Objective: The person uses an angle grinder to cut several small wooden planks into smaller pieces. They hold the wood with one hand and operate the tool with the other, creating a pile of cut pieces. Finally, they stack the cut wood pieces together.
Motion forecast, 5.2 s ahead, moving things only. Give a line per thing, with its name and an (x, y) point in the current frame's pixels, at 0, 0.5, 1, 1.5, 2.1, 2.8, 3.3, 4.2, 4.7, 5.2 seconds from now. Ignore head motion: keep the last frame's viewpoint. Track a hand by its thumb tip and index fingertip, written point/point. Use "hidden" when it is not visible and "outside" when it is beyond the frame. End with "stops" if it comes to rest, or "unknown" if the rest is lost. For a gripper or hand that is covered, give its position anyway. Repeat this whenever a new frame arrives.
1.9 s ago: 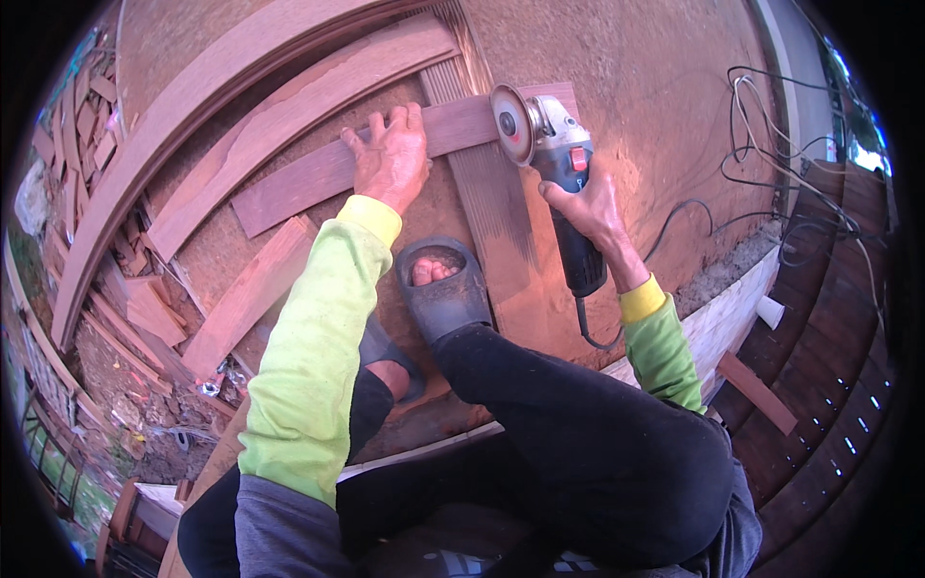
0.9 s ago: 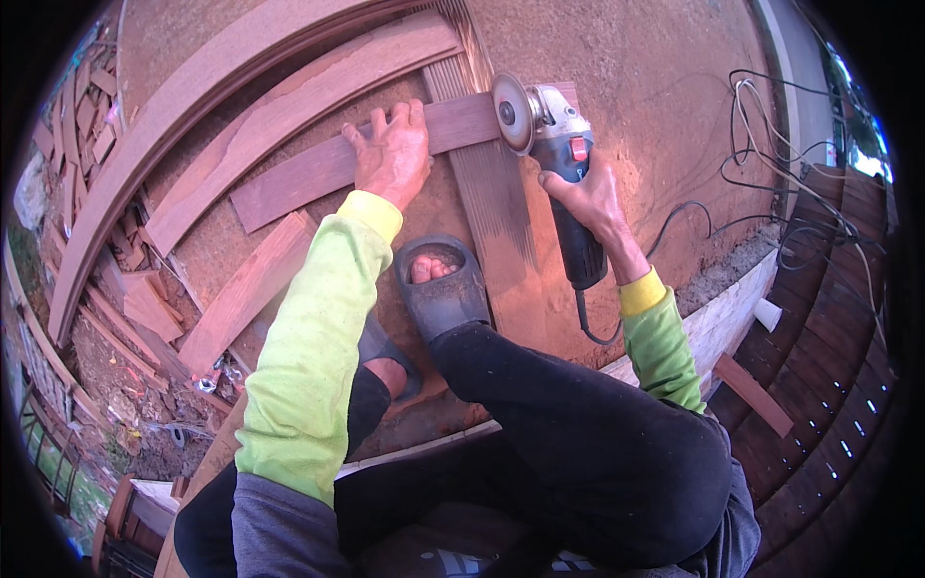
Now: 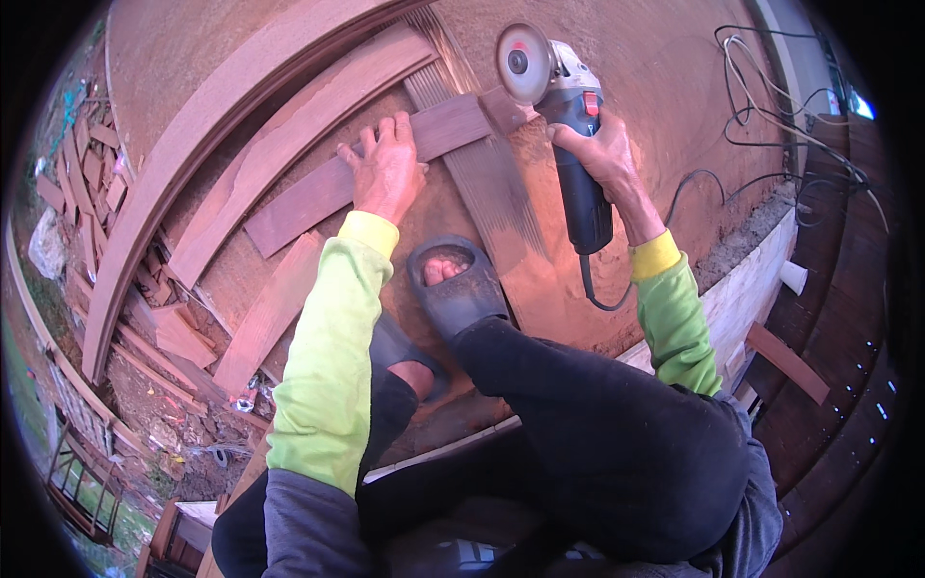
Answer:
angle grinder: (574, 133) (634, 165) (637, 169) (624, 166) (625, 178) (625, 175) (625, 172) (627, 166) (622, 176) (628, 178)
short dark reddish plank: (364, 166) (359, 171) (359, 171) (359, 171) (359, 171) (296, 184) (273, 310) (267, 329) (267, 319) (267, 319)
small reddish wood offcut: (506, 108) (525, 97) (316, 153) (185, 340) stops
left hand: (421, 168)/(399, 115) (518, 133)/(500, 78) (327, 197)/(276, 159) (204, 336)/(161, 315) (311, 303)/(271, 257) (301, 231)/(278, 160) (296, 327)/(253, 289) (287, 319)/(268, 298) (261, 267)/(217, 247) (212, 271)/(174, 239)
right hand: (554, 132)/(568, 125) (629, 144)/(634, 147) (633, 147)/(636, 148) (625, 142)/(628, 145) (616, 156)/(622, 156) (619, 152)/(623, 155) (619, 151)/(623, 156) (613, 146)/(618, 151) (610, 151)/(615, 152) (619, 159)/(624, 160)

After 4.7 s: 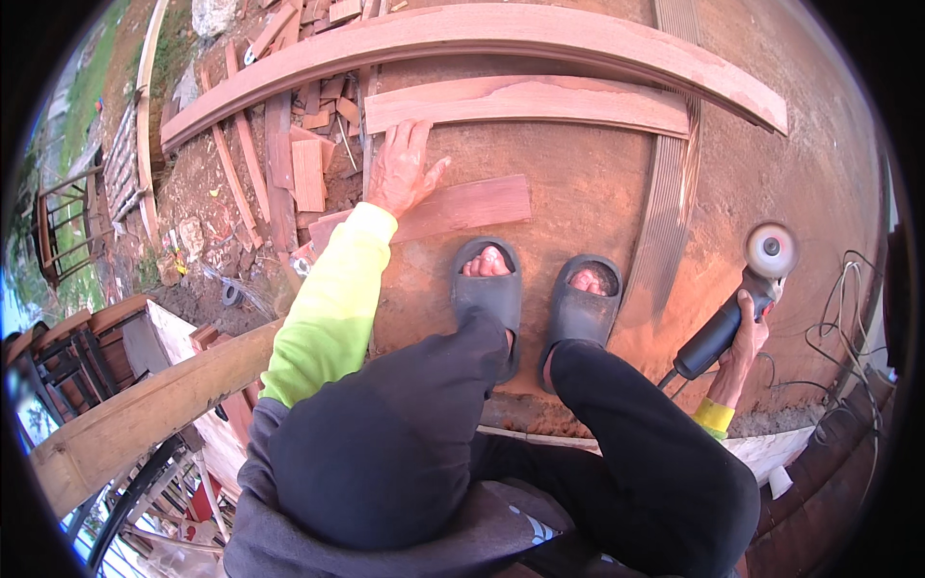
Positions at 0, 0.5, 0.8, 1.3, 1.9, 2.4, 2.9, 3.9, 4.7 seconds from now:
pale plank with dark grain streak: (528, 100) (525, 97) (487, 78) (514, 75) (503, 95) (480, 54) (632, 29) (611, 174) (612, 174)
left hand: (445, 169)/(422, 122) (395, 136)/(391, 84) (332, 100)/(330, 44) (381, 50)/(331, 23) (478, 58)/(418, 103) (432, 10)/(420, 14) (643, 75)/(631, 3) (612, 197)/(629, 152) (621, 200)/(635, 154)
right hand: (743, 287)/(741, 291) (743, 297)/(742, 301) (743, 300)/(742, 304) (743, 293)/(743, 296) (738, 291)/(738, 293) (738, 301)/(738, 300) (740, 309)/(736, 312) (732, 310)/(729, 313) (718, 293)/(728, 294)

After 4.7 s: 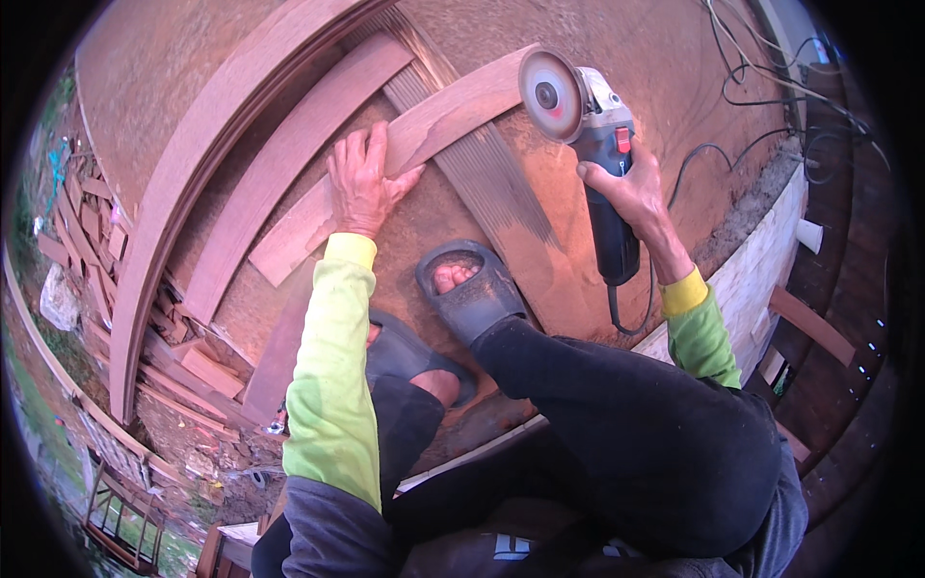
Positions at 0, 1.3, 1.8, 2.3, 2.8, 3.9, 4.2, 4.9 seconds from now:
angle grinder: (603, 162) (581, 166) (579, 167) (578, 167) (577, 167) (574, 168) (572, 167) (566, 161)
right hand: (583, 167)/(600, 150) (564, 181)/(580, 145) (563, 180)/(582, 146) (563, 181)/(581, 146) stops

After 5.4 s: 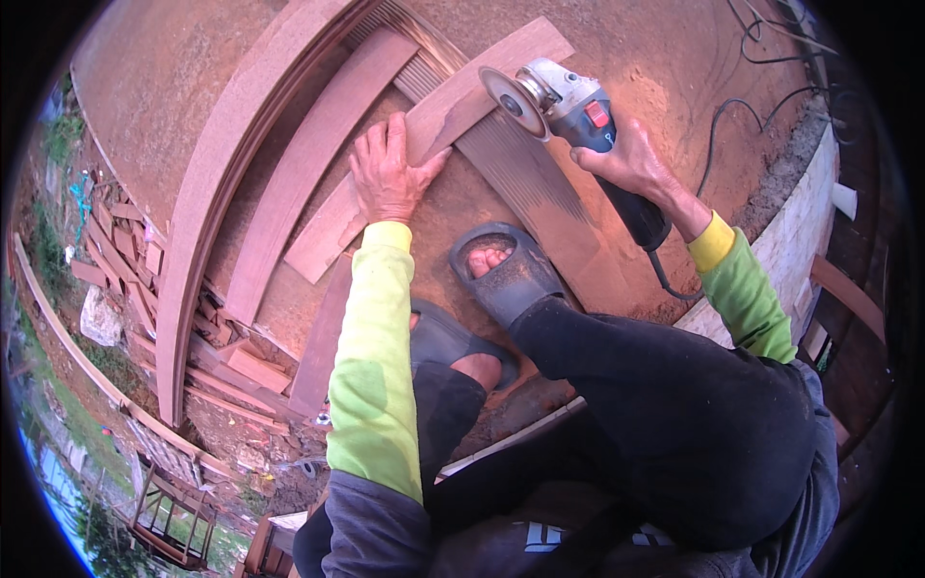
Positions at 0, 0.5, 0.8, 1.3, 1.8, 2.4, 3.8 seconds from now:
right hand: (582, 153)/(597, 122) (580, 149)/(593, 118) (578, 147)/(593, 114) (578, 146)/(592, 110) (577, 146)/(593, 111) (576, 144)/(591, 111) (570, 139)/(589, 105)

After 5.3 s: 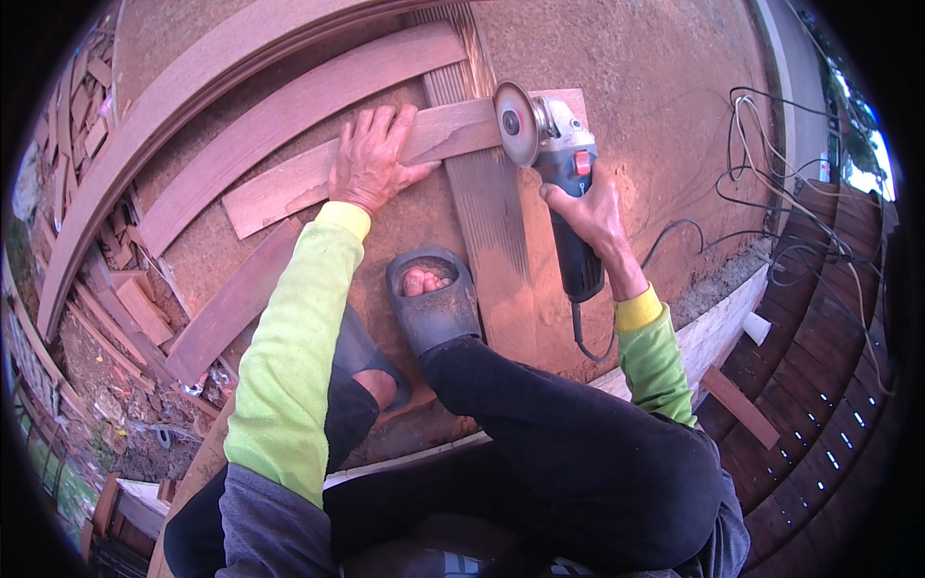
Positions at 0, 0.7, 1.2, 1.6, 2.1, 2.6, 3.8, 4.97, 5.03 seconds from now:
angle grinder: (565, 181) (563, 173) (565, 173) (589, 186) (609, 213) (603, 216) (628, 236) (623, 227) (601, 217)
pale plank with dark grain streak: hidden (383, 147) (380, 151) (371, 157) (342, 144) (200, 305) (234, 305) stops
small pale wood offcut: hidden hidden hidden (544, 132) (544, 132) (544, 132) (526, 117) (140, 328) (140, 328)
right hand: (548, 189)/(570, 173) (546, 180)/(567, 165) (545, 179)/(564, 162) (569, 180)/(586, 174) (600, 205)/(604, 201) (598, 204)/(604, 198) (630, 216)/(628, 216) (604, 202)/(609, 196) (591, 199)/(598, 191)

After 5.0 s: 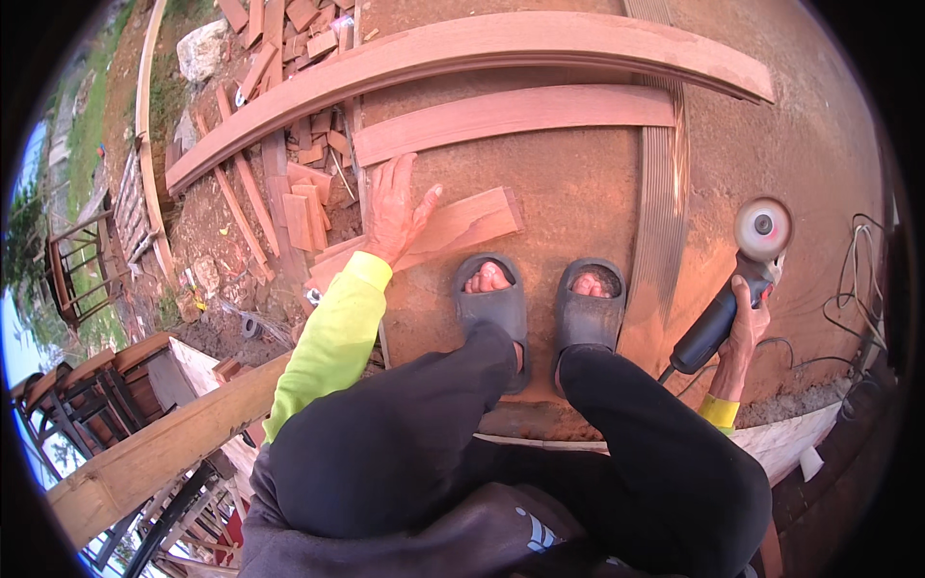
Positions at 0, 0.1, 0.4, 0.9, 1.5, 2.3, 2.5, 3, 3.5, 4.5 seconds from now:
angle grinder: (737, 296) (723, 283) (721, 281) (720, 287) (720, 282) (738, 308) (738, 303) (726, 289) (719, 273) (705, 260)
long plain pinkish plank: (513, 110) (513, 110) (501, 109) (427, 95) (449, 93) (598, 150) (604, 148) (610, 157) (606, 158) (602, 159)
left hand: (428, 187)/(403, 152) (418, 177)/(397, 140) (453, 148)/(451, 95) (350, 95)/(384, 51) (481, 88)/(422, 87) (512, 181)/(532, 125) (550, 168)/(573, 122) (563, 176)/(588, 133) (575, 178)/(590, 133) (582, 178)/(591, 132)
right hand: (729, 270)/(732, 268) (720, 264)/(725, 261) (719, 268)/(721, 269) (721, 272)/(723, 271) (719, 270)/(722, 269) (740, 295)/(740, 297) (739, 291)/(739, 293) (721, 279)/(726, 278) (707, 269)/(717, 263) (693, 262)/(711, 249)

